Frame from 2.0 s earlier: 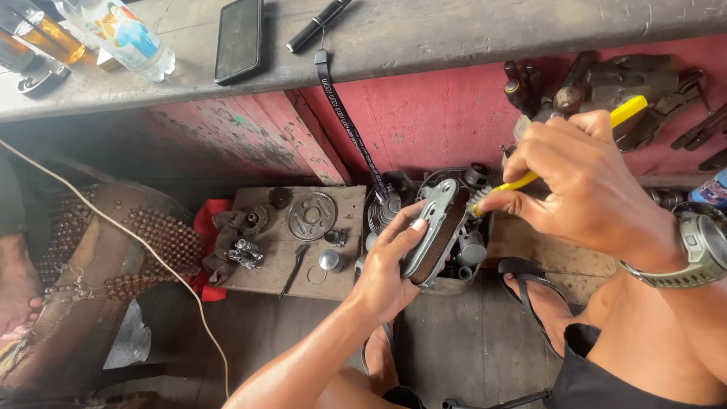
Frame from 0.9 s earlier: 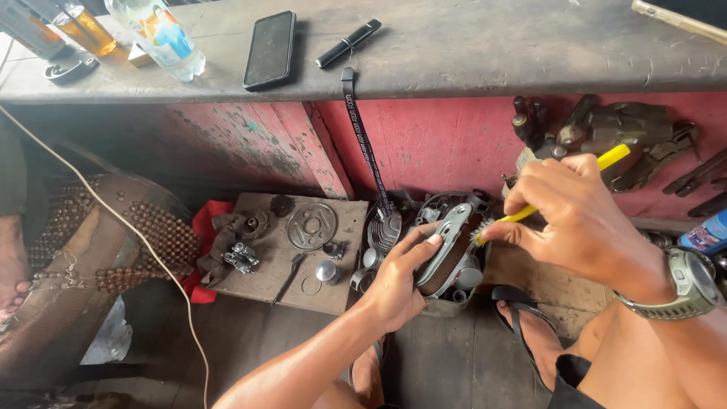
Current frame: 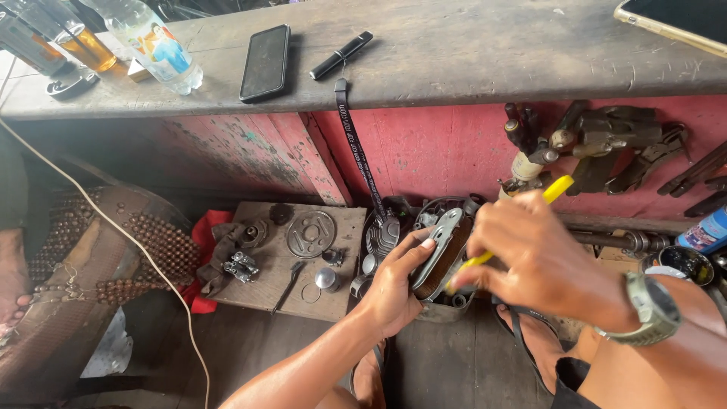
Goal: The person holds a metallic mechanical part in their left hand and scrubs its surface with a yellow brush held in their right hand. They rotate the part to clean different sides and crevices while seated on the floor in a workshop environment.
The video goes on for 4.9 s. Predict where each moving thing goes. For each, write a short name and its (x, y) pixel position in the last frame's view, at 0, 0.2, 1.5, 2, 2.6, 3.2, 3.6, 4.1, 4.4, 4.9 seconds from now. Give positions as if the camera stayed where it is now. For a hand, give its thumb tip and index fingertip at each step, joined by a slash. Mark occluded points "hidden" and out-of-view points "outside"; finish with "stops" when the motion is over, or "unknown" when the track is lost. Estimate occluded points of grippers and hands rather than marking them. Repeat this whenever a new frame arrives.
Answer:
yellow brush: (509, 235) (520, 216) (508, 229) (508, 231) (505, 235) (513, 221) (510, 228) (513, 228) (496, 247) (513, 224)
left hand: (431, 242)/(440, 231) (431, 241)/(442, 231) (430, 250)/(445, 231) (434, 243)/(440, 226) (434, 241)/(434, 217) (432, 240)/(436, 217) (429, 238)/(433, 213) (431, 237)/(433, 215) (430, 240)/(430, 214) (427, 244)/(424, 220)
right hand: (451, 289)/(479, 260) (461, 270)/(491, 245) (454, 279)/(478, 250) (456, 284)/(476, 255) (454, 286)/(475, 259) (462, 273)/(484, 245) (461, 277)/(478, 252) (460, 284)/(477, 256) (447, 302)/(467, 271) (458, 282)/(475, 247)

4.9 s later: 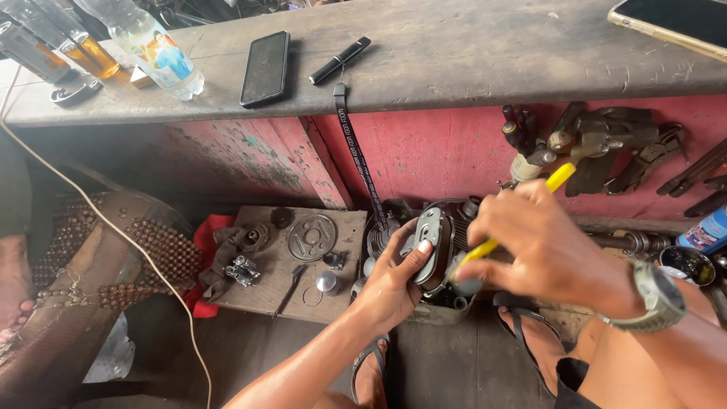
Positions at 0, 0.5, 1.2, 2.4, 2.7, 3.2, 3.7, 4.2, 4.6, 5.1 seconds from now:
oval metal air filter: (431, 248) (430, 254) (426, 257) (427, 264) (429, 264) (427, 262) (428, 265) (432, 269) (435, 269) (431, 259)
yellow brush: (511, 224) (514, 216) (491, 246) (495, 241) (507, 226) (480, 258) (484, 250) (503, 242) (504, 250) (489, 262)
left hand: (426, 245)/(424, 221) (428, 252)/(422, 221) (427, 263)/(418, 226) (409, 240)/(425, 229) (414, 242)/(428, 226) (413, 242)/(424, 227) (415, 244)/(426, 232) (418, 244)/(431, 234) (422, 245)/(435, 234) (421, 273)/(427, 230)
right hand: (457, 282)/(474, 248) (457, 267)/(480, 236) (438, 308)/(453, 273) (439, 297)/(459, 261) (451, 283)/(469, 248) (429, 319)/(443, 279) (433, 309)/(446, 270) (445, 301)/(464, 265) (445, 308)/(462, 268) (439, 324)/(451, 284)

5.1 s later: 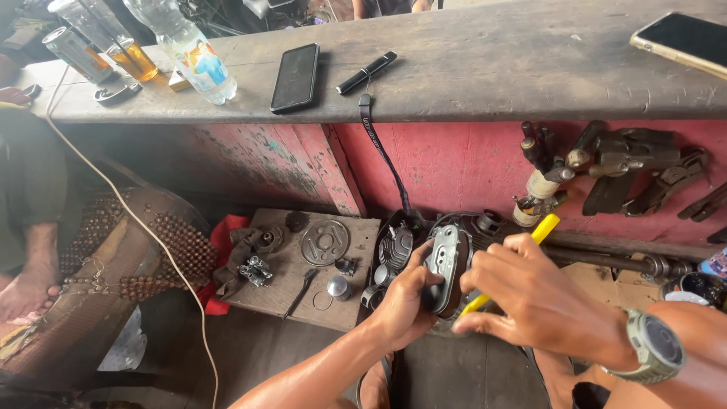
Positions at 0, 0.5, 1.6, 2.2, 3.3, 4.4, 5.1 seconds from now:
oval metal air filter: (446, 267) (446, 267) (445, 263) (438, 257) (431, 257) stops
yellow brush: (505, 272) (538, 235) (519, 249) (521, 244) (523, 242) (562, 214) (560, 214)
left hand: (436, 280)/(444, 239) (447, 272)/(439, 231) (444, 261)/(436, 238) (443, 253)/(423, 238) (436, 245)/(425, 240) (434, 242)/(427, 241) (429, 242)/(425, 241)
right hand: (453, 330)/(467, 291) (479, 287)/(499, 253) (478, 303)/(487, 265) (466, 303)/(477, 260) (465, 295)/(480, 252) (490, 270)/(509, 220) (486, 269)/(509, 214)

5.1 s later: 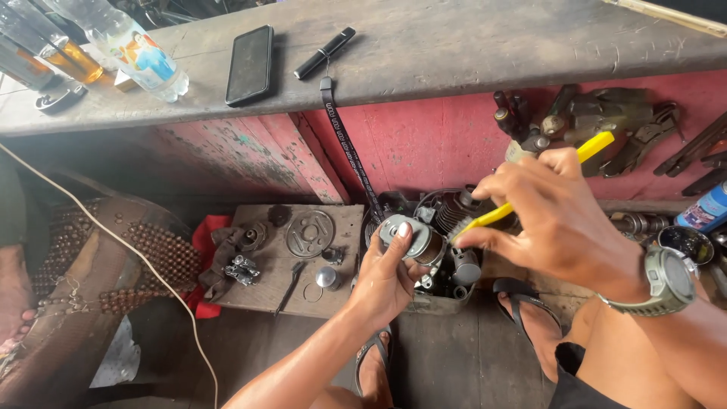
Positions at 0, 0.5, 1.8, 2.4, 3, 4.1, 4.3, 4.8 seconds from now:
oval metal air filter: (410, 240) (411, 238) (410, 227) stops
yellow brush: (530, 190) (504, 217) (521, 200) (512, 206) (534, 183) (523, 195) (548, 175) (533, 187)
left hand: (405, 229)/(402, 227) (407, 228)/(403, 225) (402, 232)/(392, 226) stops
right hand: (461, 252)/(480, 194) (441, 276)/(452, 225) (460, 265)/(472, 206) (454, 270)/(466, 212) (467, 240)/(489, 187) (454, 251)/(475, 201) (471, 225)/(502, 177) (455, 239)/(483, 194)

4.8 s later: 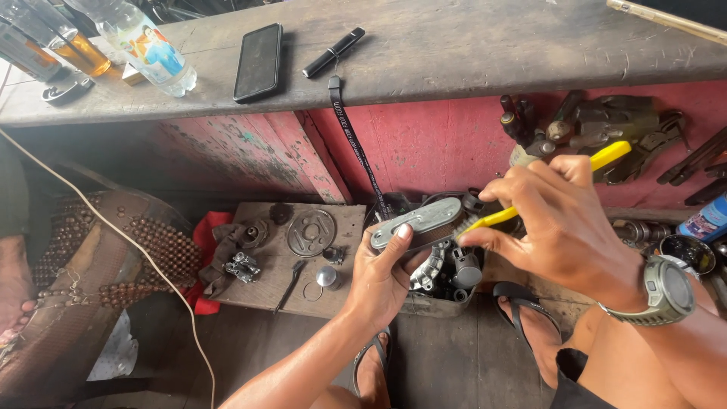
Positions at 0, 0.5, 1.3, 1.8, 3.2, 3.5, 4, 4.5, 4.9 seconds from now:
oval metal air filter: (417, 225) (424, 227) (426, 226) (432, 239) (431, 239) (432, 242) (431, 242) (432, 238) (433, 246)
yellow brush: (541, 191) (544, 189) (564, 178) (530, 200) (556, 183) (543, 190) (544, 189) (510, 218) (520, 209)
left hand: (405, 230)/(396, 226) (399, 229)/(397, 226) (394, 226)/(404, 218) (414, 239)/(426, 219) (412, 239)/(424, 221) (416, 241)/(428, 216) (415, 242)/(430, 218) (418, 239)/(431, 213) (415, 245)/(432, 223)
right hand: (461, 241)/(491, 196) (469, 245)/(491, 190) (478, 227)/(512, 178) (460, 258)/(474, 203) (479, 239)/(504, 180) (472, 249)/(487, 190) (469, 247)/(485, 188) (445, 280)/(455, 226) (451, 262)/(467, 214)

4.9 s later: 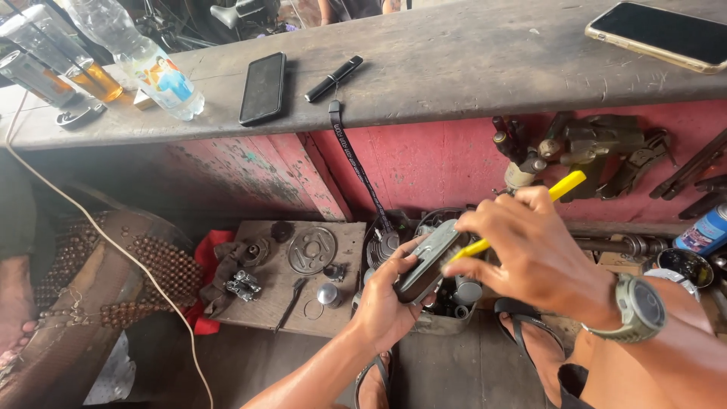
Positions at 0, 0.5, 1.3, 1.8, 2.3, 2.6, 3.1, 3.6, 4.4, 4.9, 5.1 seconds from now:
yellow brush: (511, 223) (509, 228) (512, 223) (536, 201) (511, 222) (525, 212) (509, 226) (519, 218) (524, 210) (523, 210) (510, 225)
right hand: (447, 275)/(461, 228) (450, 284)/(459, 233) (455, 283)/(463, 227) (473, 252)/(487, 199) (452, 276)/(462, 226) (462, 269)/(473, 215) (448, 282)/(460, 231) (461, 276)/(465, 218) (470, 271)/(475, 212) (468, 272)/(473, 211) (459, 285)/(459, 225)

